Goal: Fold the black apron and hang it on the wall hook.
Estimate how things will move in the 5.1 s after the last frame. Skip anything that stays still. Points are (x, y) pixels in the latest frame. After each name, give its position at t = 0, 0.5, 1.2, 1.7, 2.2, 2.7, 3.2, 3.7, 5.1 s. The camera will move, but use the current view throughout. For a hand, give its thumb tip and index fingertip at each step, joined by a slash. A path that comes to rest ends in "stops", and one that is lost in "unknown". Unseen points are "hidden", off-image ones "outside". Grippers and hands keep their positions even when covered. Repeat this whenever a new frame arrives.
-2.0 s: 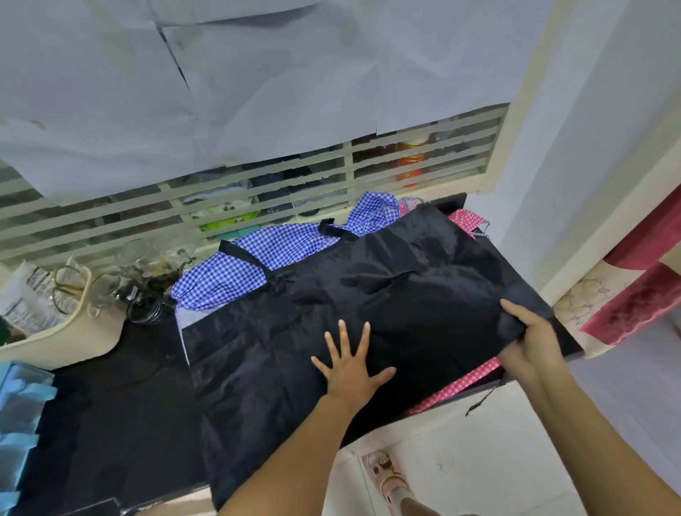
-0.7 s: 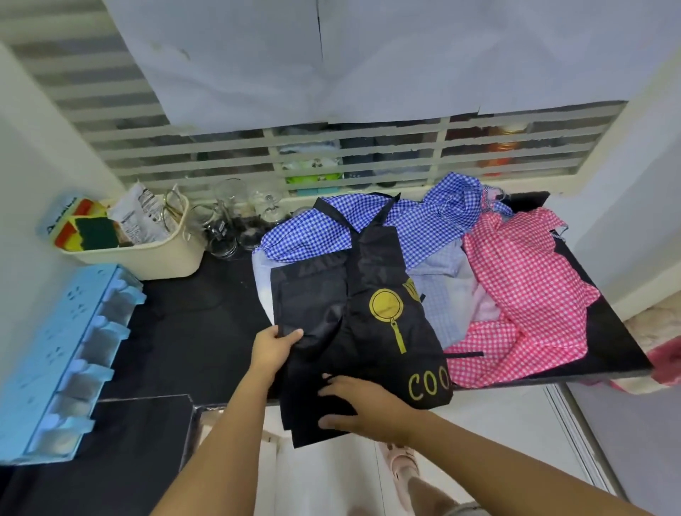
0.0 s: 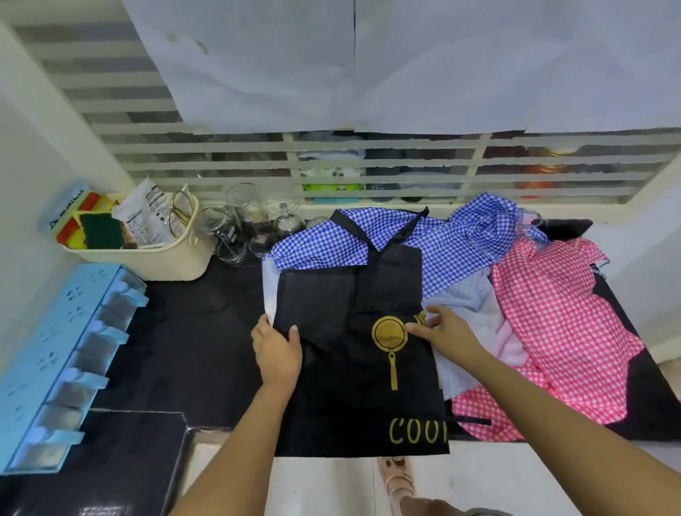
black apron with yellow print: (360, 351) (351, 354) (349, 348) (351, 353) (351, 350) (393, 327) (445, 322) (446, 337) (393, 368)
left hand: (294, 330)/(266, 322) (370, 373)/(326, 354) (372, 380)/(331, 355) (350, 434)/(340, 387) (211, 357)/(205, 351) (331, 383)/(377, 407) (415, 394)/(423, 406) (409, 380)/(418, 385) (351, 456)/(360, 397)
right hand: (405, 324)/(425, 309) (400, 265)/(425, 283) (387, 250)/(398, 272) (418, 344)/(437, 341) (410, 361)/(406, 351) (445, 301)/(431, 290) (519, 295)/(506, 287) (558, 376)/(548, 377) (463, 455)/(463, 470)

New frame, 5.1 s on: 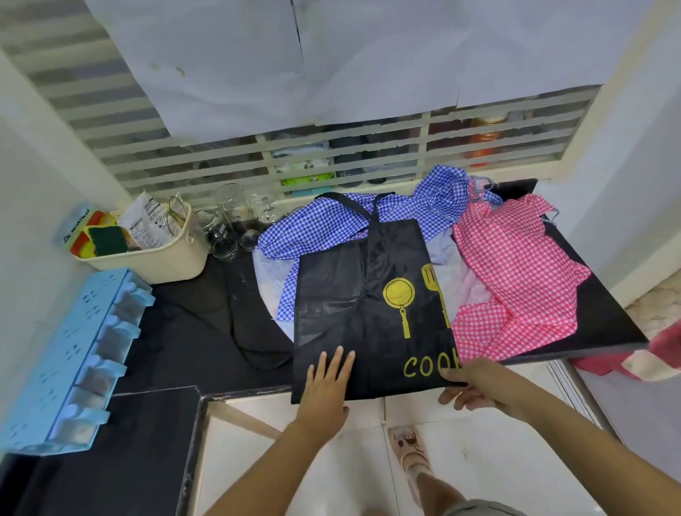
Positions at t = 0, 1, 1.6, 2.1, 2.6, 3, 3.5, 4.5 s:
black apron with yellow print: (372, 314) (363, 315) (362, 295) (358, 276) (361, 276) (362, 270) (380, 282) (397, 339)
left hand: (348, 398)/(348, 345) (288, 414)/(311, 354) (291, 315)/(305, 312) (305, 265)/(310, 271) (307, 275)/(297, 281) (314, 250)/(300, 253) (397, 345)/(378, 289) (384, 419)/(385, 356)
right hand: (438, 370)/(441, 385) (428, 373)/(404, 328) (415, 324)/(401, 316) (417, 276)/(422, 292) (407, 271)/(416, 264) (395, 245)/(392, 253) (418, 280)/(408, 285) (469, 366)/(445, 346)

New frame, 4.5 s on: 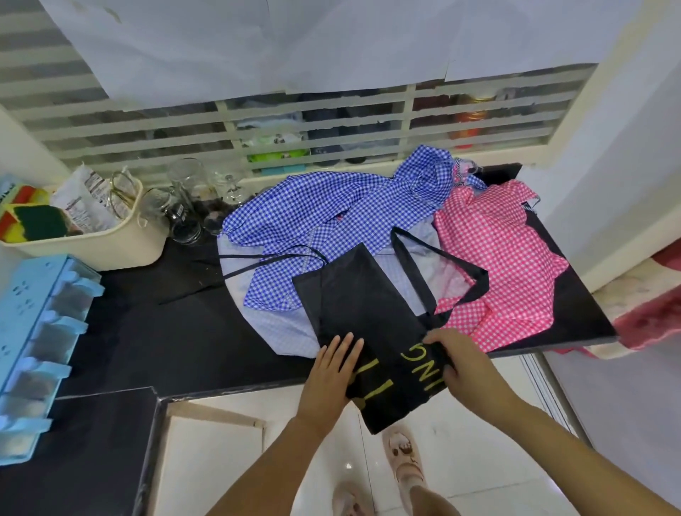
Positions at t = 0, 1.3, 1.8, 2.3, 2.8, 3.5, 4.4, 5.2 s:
black apron with yellow print: (372, 335) (356, 295) (354, 292) (349, 295) (364, 302) (375, 304) (374, 297) (376, 298)
left hand: (357, 416)/(360, 351) (322, 318)/(330, 332) (308, 308)/(313, 332) (302, 312)/(313, 325) (382, 333)/(354, 295) (329, 277)/(325, 290) (339, 254)/(329, 265) (328, 226)/(332, 227)
right hand: (446, 366)/(422, 346) (379, 291)/(396, 300) (366, 266)/(376, 242) (409, 330)/(353, 307) (410, 339)/(352, 308) (371, 300)/(354, 266) (346, 253)/(323, 227) (328, 243)/(343, 253)

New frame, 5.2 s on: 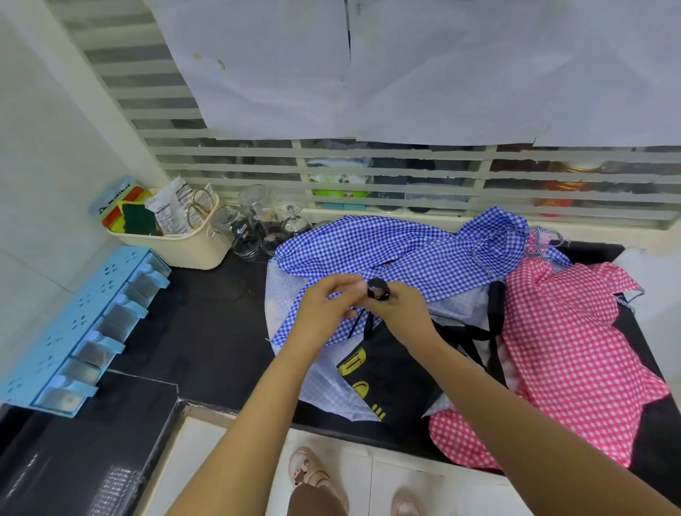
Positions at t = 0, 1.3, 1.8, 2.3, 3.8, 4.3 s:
black apron with yellow print: (394, 372) (404, 365) (401, 367) (409, 367) (446, 371) (446, 370)
left hand: (360, 284)/(365, 285) (373, 355)/(367, 339) (390, 392)/(394, 361) (386, 379)/(391, 362) (423, 348)/(411, 360) (423, 346)/(396, 347)
right hand: (359, 298)/(373, 311) (394, 369)/(383, 353) (400, 393)/(397, 368) (388, 442)/(394, 361) (473, 364)/(470, 359) (474, 359)/(485, 373)

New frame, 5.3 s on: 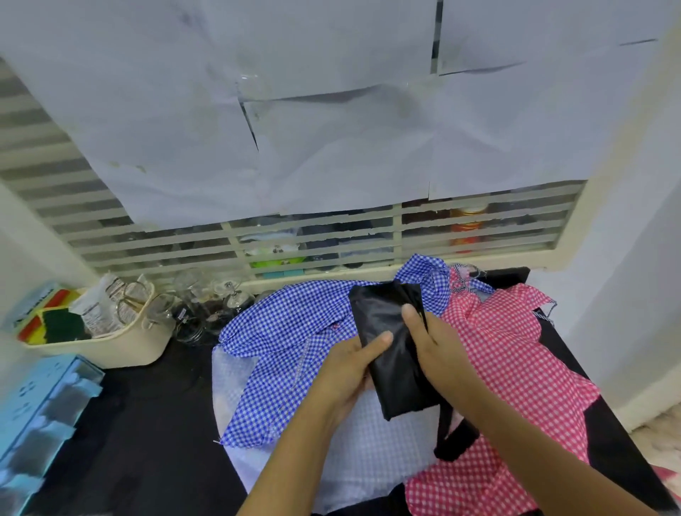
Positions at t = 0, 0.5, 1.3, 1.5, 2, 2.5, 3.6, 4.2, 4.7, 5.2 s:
black apron with yellow print: (395, 348) (368, 336) (390, 298) (394, 304) (375, 294) (365, 283) (386, 302) (400, 296) (376, 301) (390, 306)
left hand: (391, 335)/(401, 337) (369, 328)/(375, 315) (385, 292)/(402, 289) (404, 303)/(406, 299) (362, 276)/(381, 277) (350, 271)/(355, 278) (386, 300)/(373, 292) (389, 302)/(377, 273) (369, 289)/(371, 282) (387, 309)/(387, 301)
right hand: (401, 305)/(392, 328) (376, 365)/(350, 311) (389, 286)/(386, 282) (384, 294)/(400, 309) (407, 294)/(416, 298) (407, 301)/(416, 296) (397, 308)/(401, 328) (418, 301)/(404, 299) (386, 322)/(398, 356) (374, 352)/(382, 312)

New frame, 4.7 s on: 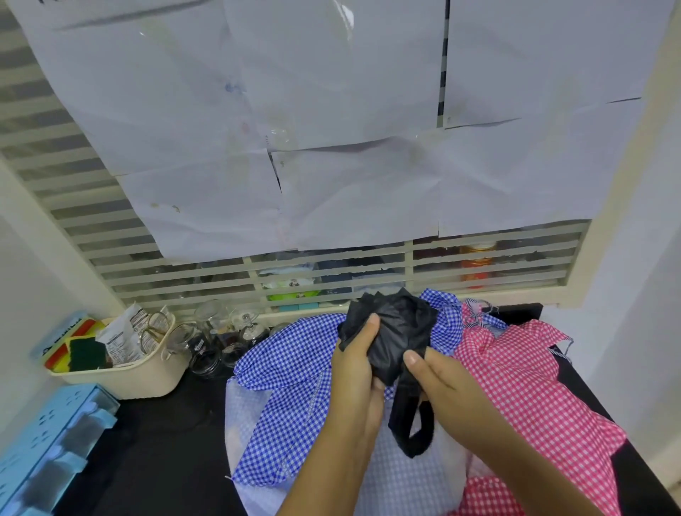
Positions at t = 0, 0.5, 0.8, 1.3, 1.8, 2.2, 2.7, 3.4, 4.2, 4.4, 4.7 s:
black apron with yellow print: (392, 332) (405, 337) (396, 343) (385, 341) (377, 337) (397, 341) (386, 326) (388, 343) (415, 396) (410, 403) (377, 383)
left hand: (385, 320)/(387, 314) (403, 340)/(402, 333) (394, 342)/(398, 337) (361, 334)/(366, 327) (379, 337)/(367, 329) (407, 342)/(416, 337) (397, 339)/(371, 309) (385, 341)/(395, 318) (424, 391)/(436, 372) (419, 394)/(423, 377) (379, 377)/(389, 363)
right hand: (402, 353)/(414, 387) (390, 382)/(398, 343) (399, 381)/(407, 349) (406, 337)/(393, 328) (413, 338)/(414, 363) (394, 358)/(395, 372) (451, 295)/(426, 335) (415, 371)/(397, 365) (383, 338)/(372, 335) (399, 279)/(387, 273) (419, 292)/(444, 301)

